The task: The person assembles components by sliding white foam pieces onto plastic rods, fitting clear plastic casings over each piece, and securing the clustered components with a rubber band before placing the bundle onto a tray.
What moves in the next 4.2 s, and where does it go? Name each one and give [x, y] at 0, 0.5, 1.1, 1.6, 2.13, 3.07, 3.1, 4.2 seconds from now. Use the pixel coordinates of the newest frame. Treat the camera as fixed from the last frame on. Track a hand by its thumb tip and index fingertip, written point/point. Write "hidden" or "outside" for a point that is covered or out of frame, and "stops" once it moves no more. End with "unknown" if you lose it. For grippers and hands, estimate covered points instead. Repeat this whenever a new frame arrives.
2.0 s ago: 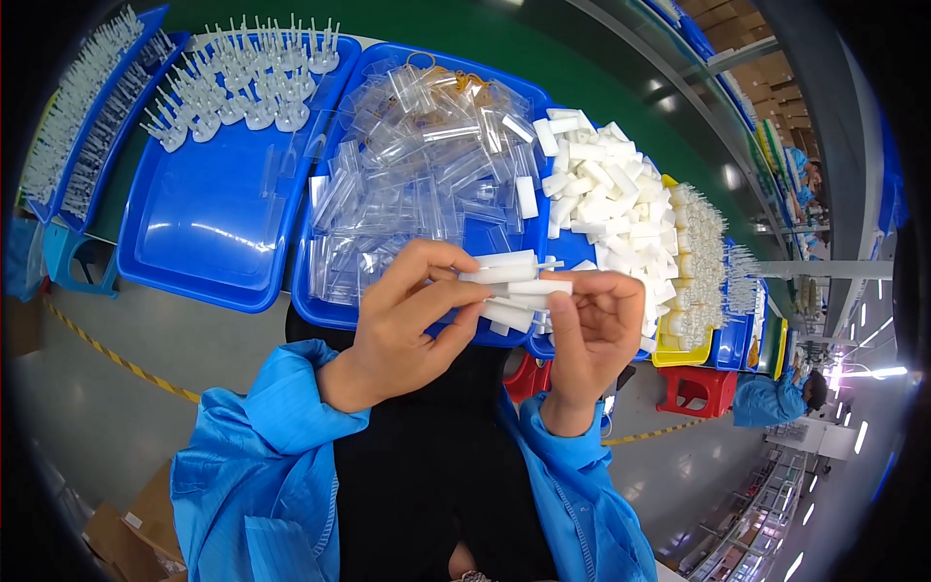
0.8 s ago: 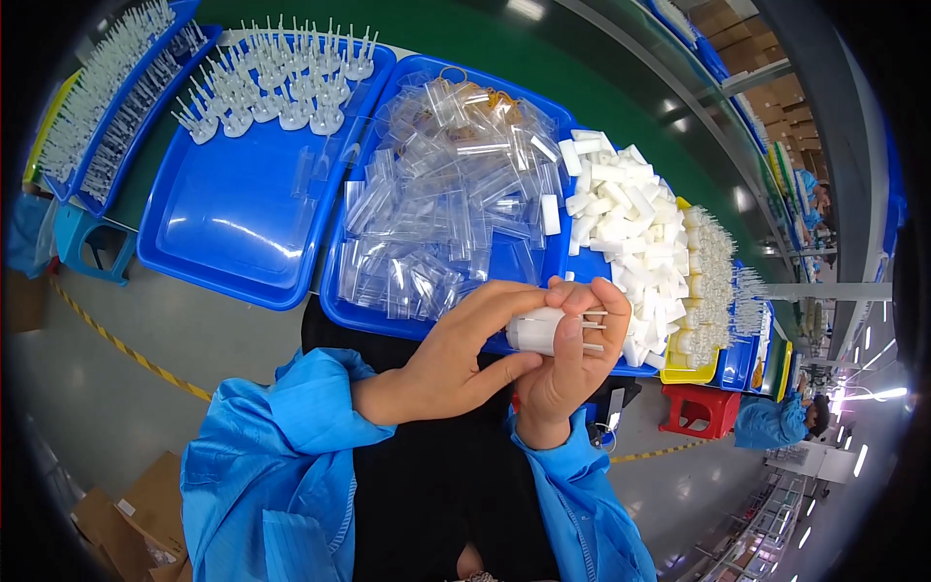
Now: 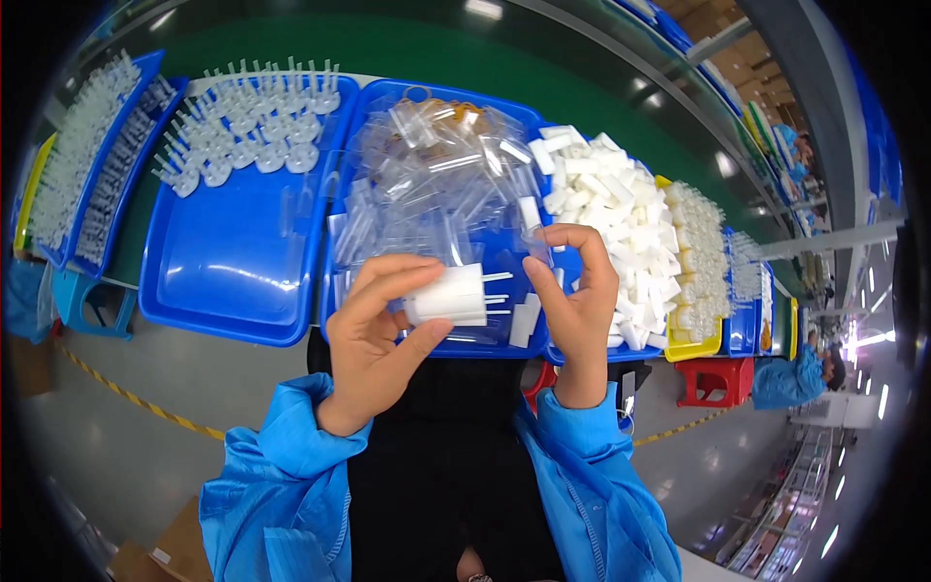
bundle of plastic rods with white foam pieces: [449, 295] [477, 308] [471, 308] [476, 309] [463, 305] [461, 315] stops
clear plastic casing: [537, 250] [545, 331] [534, 329] [534, 329] [528, 347] [546, 319] [545, 319] [524, 322]
left hand: [448, 324]/[443, 270] [475, 335]/[471, 288] [477, 334]/[476, 288] [481, 335]/[485, 291] [478, 327]/[469, 291] [477, 339]/[472, 309] stops
right hand: [528, 261]/[548, 242] [521, 349]/[541, 315] [521, 346]/[539, 310] [523, 353]/[538, 318] [514, 352]/[526, 322] [565, 326]/[569, 291] [564, 326]/[567, 291] [552, 330]/[549, 300]

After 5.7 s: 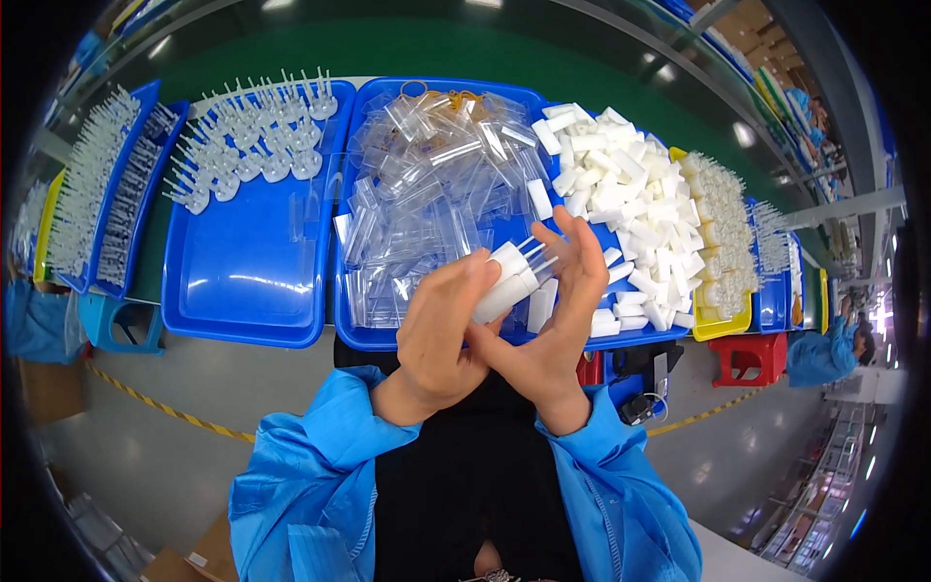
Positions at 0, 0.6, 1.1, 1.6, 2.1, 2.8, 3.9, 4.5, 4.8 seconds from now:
bundle of plastic rods with white foam pieces: [503, 282] [481, 267] [424, 265] [471, 286] [471, 294] [471, 305] stops
clear plastic casing: hidden hidden hidden [549, 318] [562, 345] [563, 321] [581, 282] [541, 314] [540, 311]
left hand: [506, 307]/[484, 258] [483, 297]/[449, 241] [408, 284]/[399, 259] [478, 320]/[461, 289] [481, 320]/[474, 278] [482, 329]/[487, 303] [486, 329]/[488, 292] stops
right hand: [474, 316]/[577, 222] [471, 311]/[528, 225] [489, 293]/[490, 275] [531, 340]/[535, 297] [546, 363]/[549, 318] [563, 335]/[537, 295] [606, 295]/[611, 251] [576, 305]/[574, 290] [570, 304]/[569, 289]

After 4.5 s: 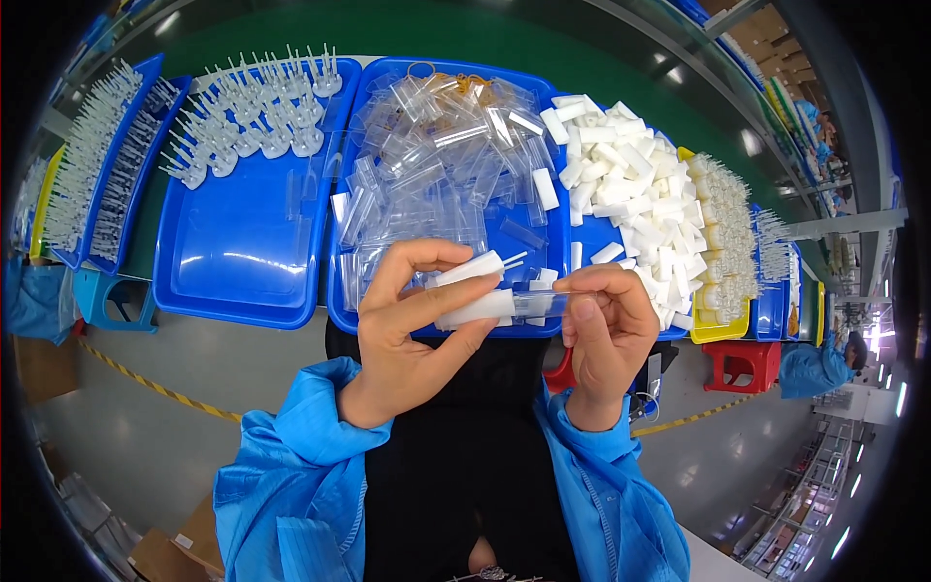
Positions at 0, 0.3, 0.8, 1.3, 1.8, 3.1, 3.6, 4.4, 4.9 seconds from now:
bundle of plastic rods with white foam pieces: [474, 291] [472, 291] [476, 296] [480, 296] [490, 270] [458, 241] [455, 264] [448, 259] [479, 272]
clear plastic casing: [543, 304] [542, 300] [551, 298] [546, 291] [529, 240] [476, 250] hidden hidden hidden
clear plastic casing: hidden hidden hidden hidden hidden hidden [541, 277] [553, 319] [562, 351]
left hand: [483, 316]/[497, 279] [483, 323]/[490, 279] [489, 323]/[501, 288] [494, 322]/[503, 291] [484, 312]/[506, 259] [455, 285]/[436, 231] [450, 299]/[428, 279] [445, 294]/[422, 283] [482, 309]/[458, 295]
right hand: [579, 297]/[577, 282] [573, 295]/[572, 280] [578, 293]/[578, 277] [561, 281]/[559, 261] [489, 295]/[565, 212] [537, 286]/[553, 242] [544, 292]/[549, 269] [513, 281]/[517, 258] [544, 374]/[545, 333]

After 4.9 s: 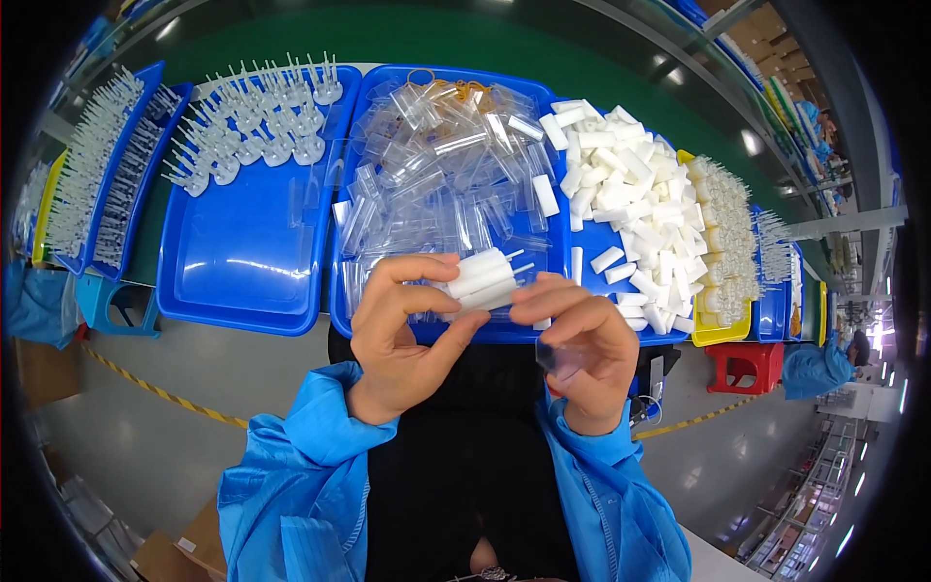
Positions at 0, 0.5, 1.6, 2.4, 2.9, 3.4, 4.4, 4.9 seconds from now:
bundle of plastic rods with white foam pieces: [479, 281] [478, 289] [468, 290] [476, 299] [477, 302] [483, 300] [499, 291] [453, 256]
clear plastic casing: [560, 358] [560, 330] [547, 305] [548, 303] [544, 300] [539, 279] [519, 279] hidden
left hand: [482, 317]/[457, 304] [479, 322]/[475, 294] [483, 317]/[483, 280] [488, 326]/[492, 296] [484, 327]/[492, 298] [494, 332]/[501, 288] [496, 321]/[461, 256] [462, 290]/[431, 228]
right hand: [543, 381]/[543, 341] [547, 352]/[551, 313] [549, 316]/[556, 288] [550, 313]/[556, 287] [545, 305]/[549, 281] [538, 288]/[572, 239] [476, 320]/[557, 240] [505, 326]/[520, 280]

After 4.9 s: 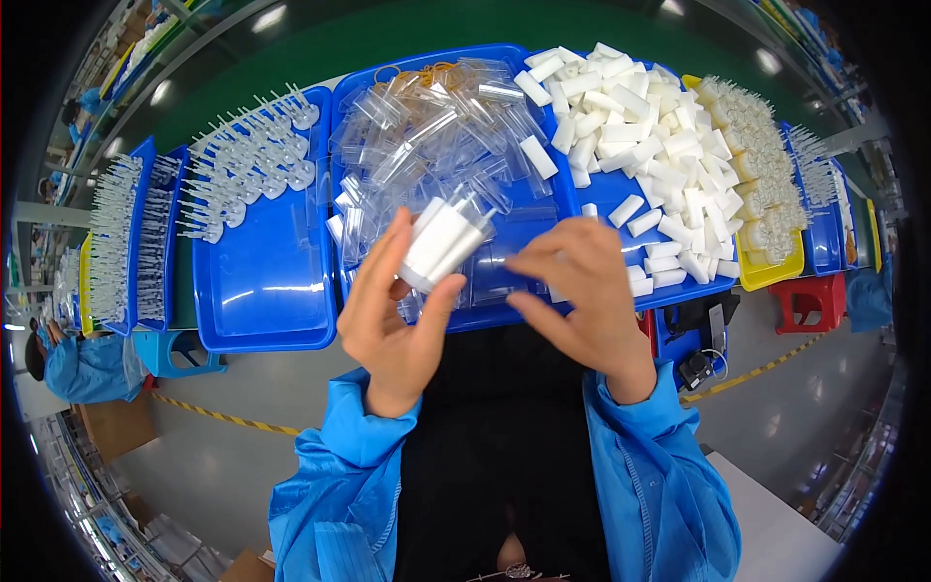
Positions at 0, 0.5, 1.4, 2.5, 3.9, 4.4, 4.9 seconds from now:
bundle of plastic rods with white foam pieces: [441, 244] [451, 271] [458, 285] [466, 282] [502, 269] [485, 267] [393, 246]
clear plastic casing: hidden [551, 253] [534, 296] [543, 278] [536, 239] [496, 264] hidden
left hand: [460, 277]/[410, 223] [447, 300]/[431, 287] [469, 296]/[458, 262] [488, 302]/[477, 268] [515, 297]/[458, 242] [511, 295]/[443, 245] [420, 265]/[354, 220]
right hand: [517, 304]/[520, 254] [554, 272]/[547, 243] [530, 308]/[515, 285] [546, 295]/[557, 257] [477, 297]/[559, 199] [472, 296]/[515, 223] [487, 240]/[484, 181]

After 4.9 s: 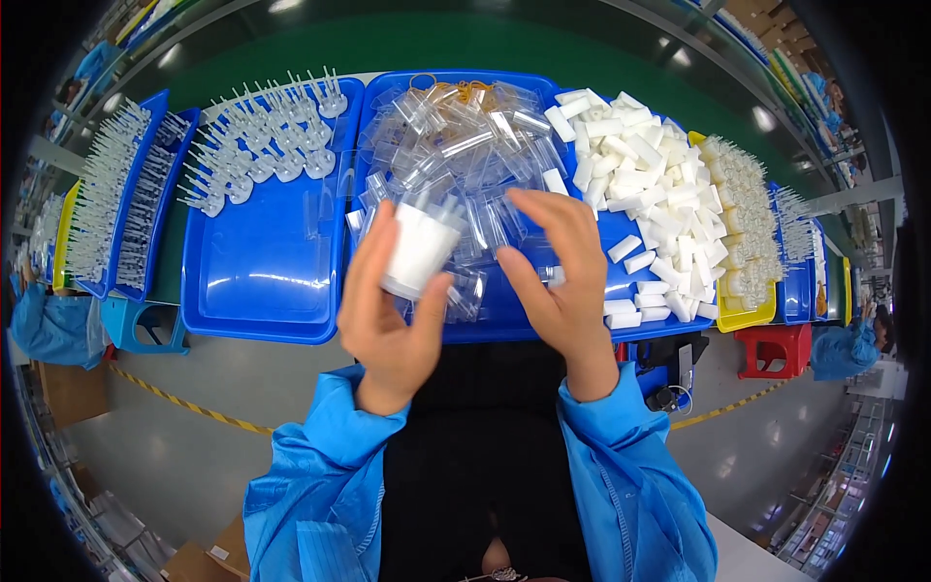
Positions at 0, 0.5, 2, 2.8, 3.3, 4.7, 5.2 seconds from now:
bundle of plastic rods with white foam pieces: [420, 249] [419, 262] [472, 295] [469, 296] [475, 300] [443, 268] [424, 277]
clear plastic casing: hidden hidden [563, 295] [544, 296] [534, 293] hidden hidden
left hand: [442, 271]/[387, 216] [423, 285]/[403, 243] [492, 321]/[486, 287] [491, 316]/[488, 288] [495, 318]/[495, 290] [458, 292]/[433, 252] [438, 300]/[419, 262]
right hand: [506, 256]/[516, 201] [480, 254]/[498, 227] [569, 304]/[574, 272] [551, 307]/[555, 280] [544, 296]/[546, 263] [533, 94]/[527, 79] [435, 84]/[438, 78]

